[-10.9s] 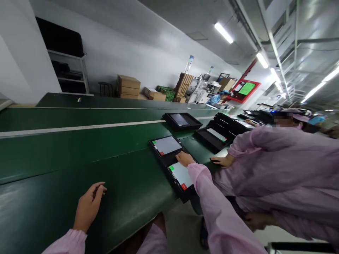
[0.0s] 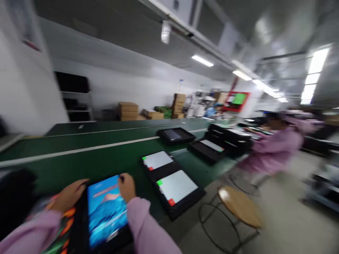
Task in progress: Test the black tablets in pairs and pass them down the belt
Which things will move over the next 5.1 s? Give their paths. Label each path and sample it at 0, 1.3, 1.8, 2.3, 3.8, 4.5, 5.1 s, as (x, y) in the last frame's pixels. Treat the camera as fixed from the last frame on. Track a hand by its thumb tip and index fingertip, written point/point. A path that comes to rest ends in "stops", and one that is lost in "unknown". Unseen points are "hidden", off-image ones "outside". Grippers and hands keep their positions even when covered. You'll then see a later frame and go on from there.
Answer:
black tray holding two tablets: (82, 220) (82, 202) (82, 210) (78, 229) (65, 236) stops
right hand: (122, 180)/(120, 177) (115, 174)/(116, 169) (119, 171)/(118, 170) (121, 175)/(120, 175) (117, 223)/(125, 206) (107, 235)/(110, 218) (112, 231)/(113, 223)

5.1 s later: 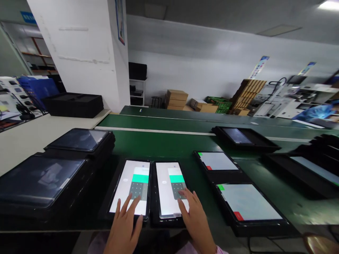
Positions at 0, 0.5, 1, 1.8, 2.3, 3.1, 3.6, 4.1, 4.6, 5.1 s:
right hand: (179, 201)/(177, 194) (181, 197)/(179, 186) (189, 196)/(188, 186) (192, 195)/(192, 184) (186, 180)/(181, 173) (175, 191)/(169, 185) (182, 183)/(177, 177) (187, 183)/(185, 176) (156, 188)/(152, 181) (149, 179)/(146, 173)

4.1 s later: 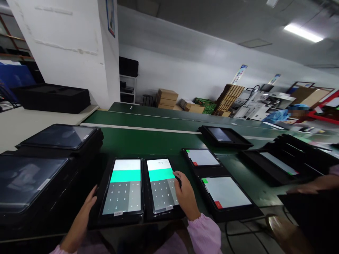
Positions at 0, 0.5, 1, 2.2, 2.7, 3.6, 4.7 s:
right hand: (175, 179)/(173, 172) (146, 186)/(142, 178) (139, 177)/(135, 171) (137, 184)/(132, 179) (135, 186)/(129, 179) (174, 167)/(174, 163) (175, 169)/(176, 164)

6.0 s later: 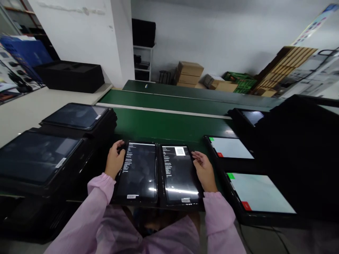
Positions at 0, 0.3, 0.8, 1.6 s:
left hand: (125, 149)/(124, 140) (124, 150)/(123, 142) (128, 151)/(124, 142) (124, 152)/(129, 147)
right hand: (195, 159)/(196, 153) (191, 160)/(194, 154) (192, 160)/(194, 154) (188, 159)/(188, 150)

